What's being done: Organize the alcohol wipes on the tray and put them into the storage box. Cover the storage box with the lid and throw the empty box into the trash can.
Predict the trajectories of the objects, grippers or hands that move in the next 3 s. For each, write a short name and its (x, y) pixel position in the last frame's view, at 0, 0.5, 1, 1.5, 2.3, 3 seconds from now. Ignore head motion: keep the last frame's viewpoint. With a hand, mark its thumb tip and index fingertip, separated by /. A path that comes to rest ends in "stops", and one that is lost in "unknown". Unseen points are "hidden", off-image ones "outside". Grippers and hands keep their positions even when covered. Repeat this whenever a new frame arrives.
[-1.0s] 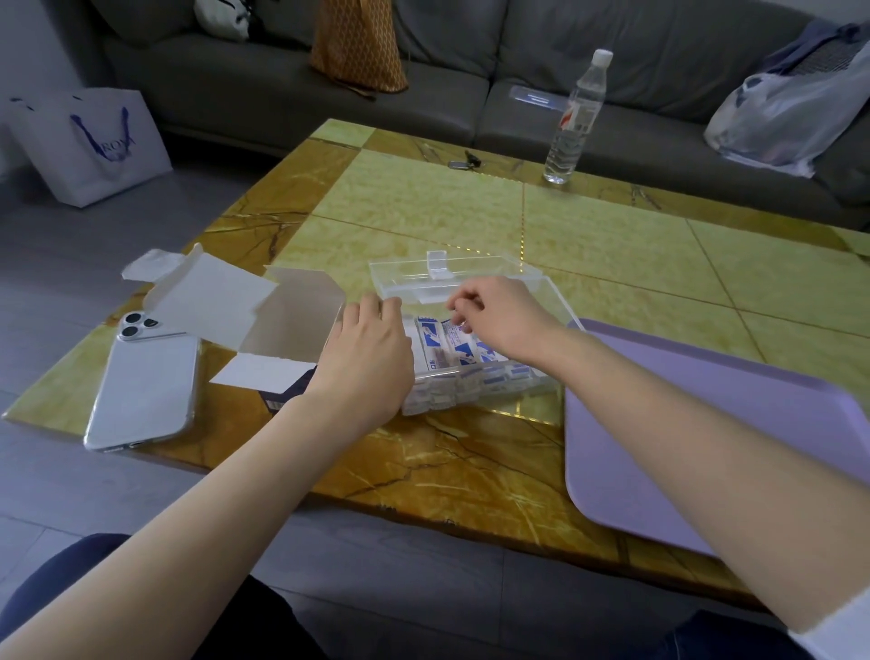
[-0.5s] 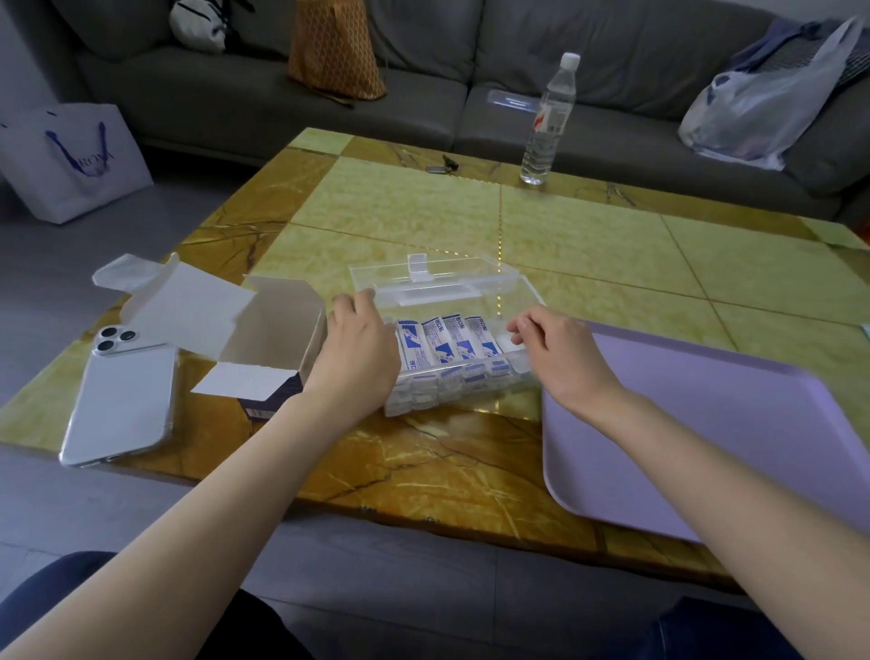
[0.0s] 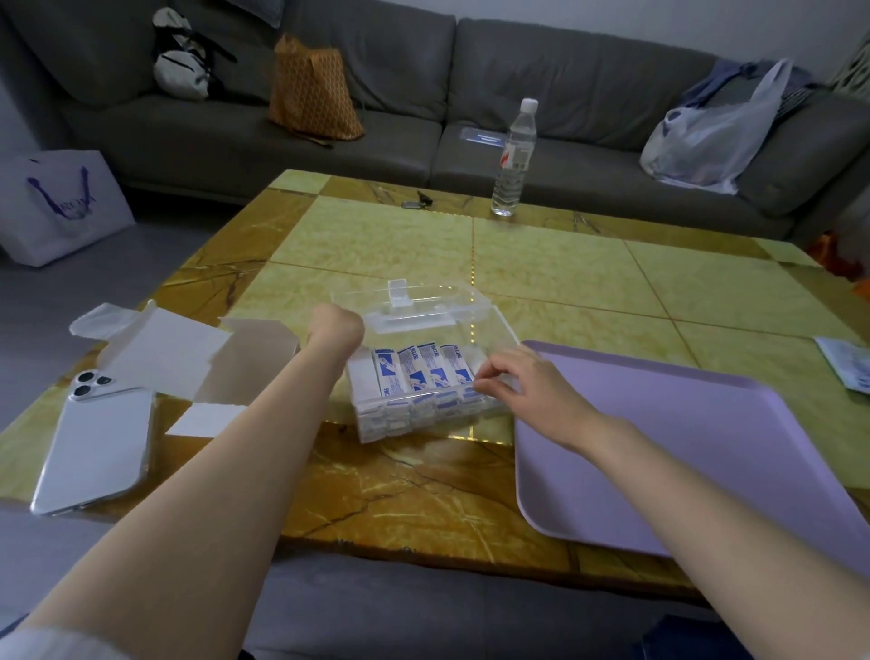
open blue and white cardboard wipes box: (245, 377) (245, 377) (245, 377) (245, 377) (298, 257) (772, 400)
left hand: (339, 323)/(332, 320) (344, 308)/(327, 275) (398, 396)/(396, 350) (384, 400)/(400, 355) (334, 275)/(326, 272) (749, 421)/(796, 386)
right hand: (470, 381)/(477, 390) (473, 375)/(477, 373) (474, 364)/(478, 353) (453, 396)/(445, 350) (456, 383)/(458, 319) (820, 440)/(848, 426)

